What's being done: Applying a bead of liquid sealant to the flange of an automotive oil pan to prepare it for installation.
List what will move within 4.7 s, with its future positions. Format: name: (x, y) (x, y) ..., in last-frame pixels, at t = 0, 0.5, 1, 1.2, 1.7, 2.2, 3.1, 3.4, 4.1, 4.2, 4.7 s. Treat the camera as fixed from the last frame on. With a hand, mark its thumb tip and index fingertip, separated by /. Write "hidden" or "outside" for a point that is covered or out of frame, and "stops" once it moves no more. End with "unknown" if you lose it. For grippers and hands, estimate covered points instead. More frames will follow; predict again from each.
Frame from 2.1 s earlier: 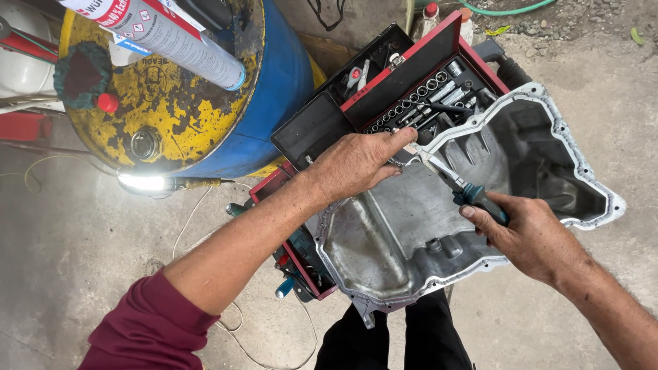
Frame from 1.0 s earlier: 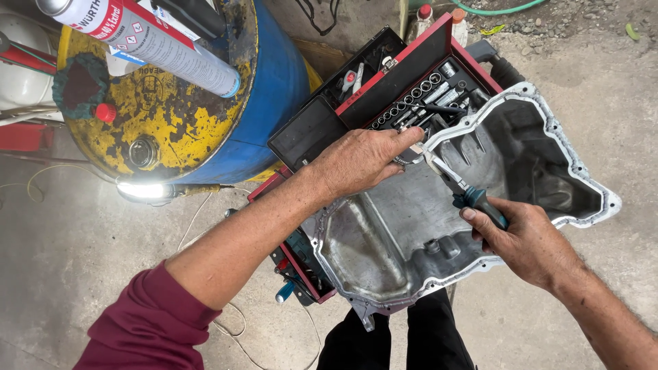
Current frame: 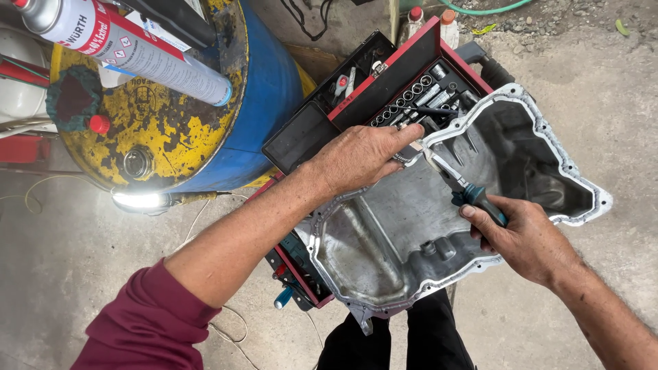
white Würth sealant tube: (408, 153) (409, 153) (415, 150) (417, 151) (423, 154) (505, 117) (600, 137) (487, 137) (432, 153) (428, 156) (421, 165)
teal-handled pliers: (466, 190) (466, 190) (467, 194) (470, 196) (464, 205) (576, 183) outside (494, 39) (426, 65) (426, 71) (427, 74)
left hand: (397, 172)/(416, 136) (398, 170)/(415, 137) (404, 169)/(422, 135) (404, 167)/(423, 140) (406, 171)/(428, 141) (375, 257)/(381, 265) (570, 150)/(594, 104) (481, 124)/(489, 121) (427, 142)/(433, 136) (424, 146)/(432, 139) (419, 155)/(433, 147)
right hand: (464, 207)/(474, 237) (464, 206)/(473, 238) (465, 209)/(470, 237) (464, 211)/(466, 240) (460, 221)/(458, 243) (576, 210)/(555, 215) outside (504, 6)/(464, 27) (417, 46)/(395, 65) (414, 56)/(395, 68) (421, 54)/(398, 73)

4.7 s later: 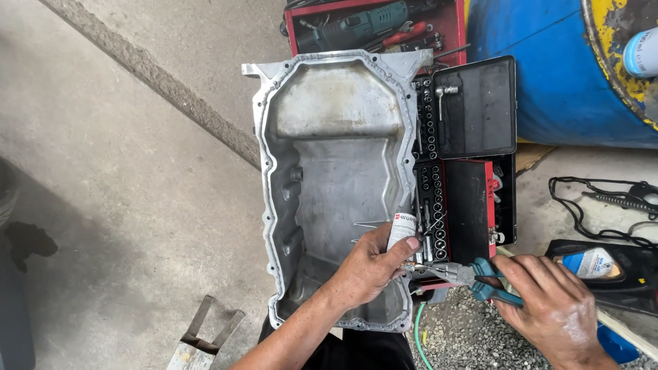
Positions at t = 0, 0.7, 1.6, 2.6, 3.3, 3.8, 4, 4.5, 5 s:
white Würth sealant tube: (402, 233) (402, 234) (401, 239) (402, 246) (403, 249) (409, 249) (409, 250) (407, 252) (391, 250)
teal-handled pliers: (472, 276) (475, 279) (474, 285) (477, 289) (479, 289) (490, 283) (493, 283) (488, 289) (459, 309)
left hand: (416, 240)/(412, 252) (417, 243)/(416, 252) (414, 248)/(414, 257) (417, 255)/(416, 262) (420, 257)/(418, 265) (423, 256)/(417, 268) (424, 258)/(421, 266) (420, 261)/(422, 265) (404, 259)/(403, 268)
right hand: (494, 283)/(495, 257) (499, 289)/(497, 260) (500, 297)/(495, 266) (505, 299)/(495, 270) (500, 306)/(496, 269) (510, 302)/(503, 258) (509, 300)/(502, 260) (508, 300)/(500, 272) (459, 321)/(474, 301)

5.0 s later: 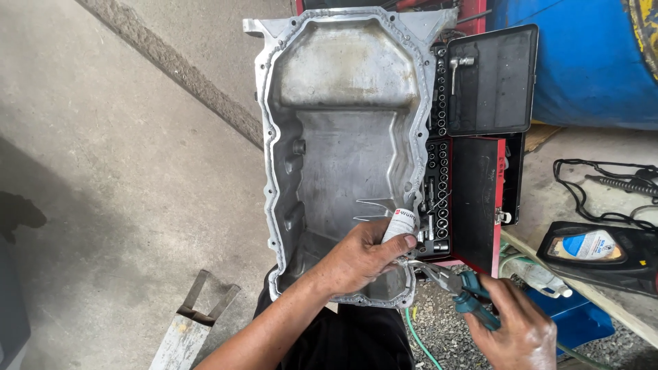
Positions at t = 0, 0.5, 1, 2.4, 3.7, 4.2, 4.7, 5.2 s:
white Würth sealant tube: (399, 228) (394, 224) (392, 227) (404, 238) (422, 250) (422, 255) (422, 260) (423, 264)
teal-handled pliers: (462, 289) (446, 292) (447, 293) (472, 292) (503, 279) (505, 286) (504, 292) (505, 297)
left hand: (413, 238)/(410, 247) (408, 234)/(403, 247) (408, 238)/(401, 249) (420, 247)/(416, 254) (437, 254)/(437, 259) (438, 259)/(440, 263) (437, 265)/(434, 273) (439, 270)/(438, 273)
right hand: (462, 300)/(478, 281) (443, 306)/(461, 284) (445, 307)/(459, 284) (471, 305)/(474, 277) (499, 287)/(497, 271) (499, 292)/(498, 279) (498, 299)/(496, 284) (497, 306)/(498, 288)

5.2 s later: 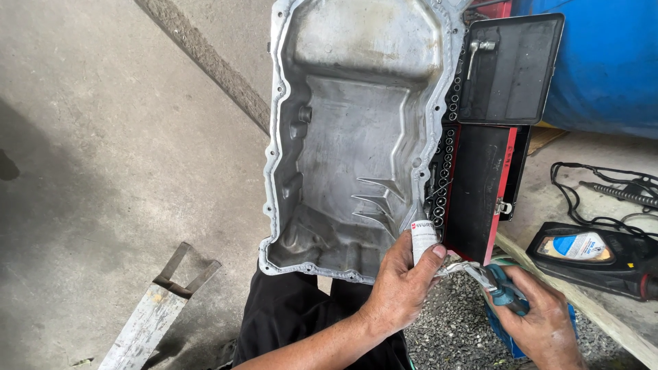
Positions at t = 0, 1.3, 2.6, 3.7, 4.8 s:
white Würth sealant tube: (424, 241) (415, 252) (402, 256) (399, 263) (396, 272)
teal-handled pliers: (496, 286) (481, 305) (447, 324) (448, 329) (450, 335)
left hand: (440, 247)/(438, 251) (429, 259)/(433, 260) (415, 264)/(412, 273) (414, 272)/(418, 274) (411, 283)/(407, 287)
right hand: (486, 293)/(489, 276) (472, 311)/(482, 304) (434, 327)/(442, 324) (434, 335)/(444, 322) (436, 340)/(445, 332)

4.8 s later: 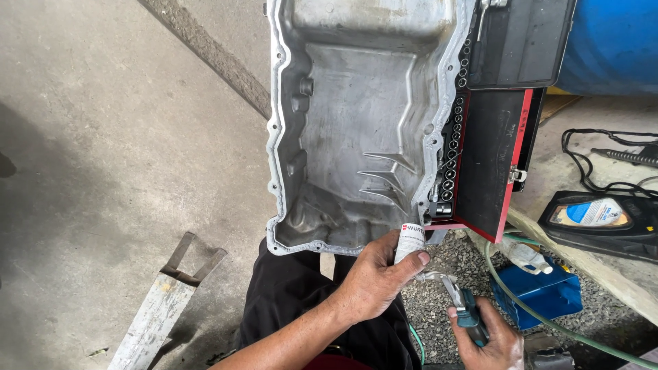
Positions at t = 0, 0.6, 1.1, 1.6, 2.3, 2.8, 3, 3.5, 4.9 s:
white Würth sealant tube: (410, 245) (413, 248) (418, 252) (420, 255) (422, 265) (422, 269) (423, 268) (423, 272) (421, 279)
teal-handled pliers: (464, 307) (469, 306) (480, 303) (486, 300) (493, 304) (493, 305) (496, 306) (500, 305) (498, 313)
left hand: (426, 254)/(421, 259) (430, 257)/(428, 257) (436, 261)/(431, 258) (438, 264)/(433, 260) (448, 274)/(433, 275) (455, 286)/(449, 263) (456, 284)/(443, 281) (456, 285)/(425, 296) (453, 294)/(424, 303)
right hand: (450, 313)/(458, 305) (456, 310)/(465, 310) (468, 307)/(475, 301) (474, 309)/(483, 290) (480, 308)/(486, 305) (480, 307)/(487, 308) (482, 306)/(486, 304) (484, 308)/(491, 289) (484, 313)/(509, 298)

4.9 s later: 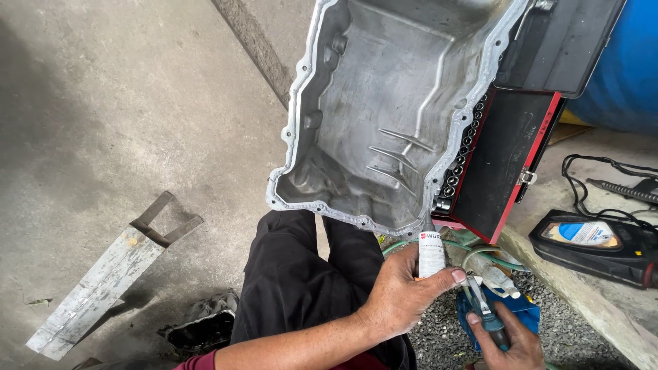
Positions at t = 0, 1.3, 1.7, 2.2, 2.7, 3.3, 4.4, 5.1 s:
white Würth sealant tube: (431, 254) (425, 264) (424, 266) (424, 266) (423, 266) (421, 267) (412, 260) (411, 260)
teal-handled pliers: (484, 312) (477, 322) (475, 323) (476, 323) (474, 324) (470, 325) (439, 336) (439, 341)
left hand: (462, 272)/(429, 278) (454, 281)/(434, 283) (453, 284)/(427, 288) (454, 284)/(440, 284) (452, 284)/(423, 288) (447, 286)/(425, 287) (434, 286)/(427, 287) (435, 286)/(412, 291)
right hand: (472, 310)/(495, 301) (463, 321)/(467, 320) (462, 324)/(466, 320) (463, 323)/(468, 314) (461, 323)/(469, 315) (457, 330)/(457, 325) (424, 343)/(427, 338) (421, 350)/(421, 350)

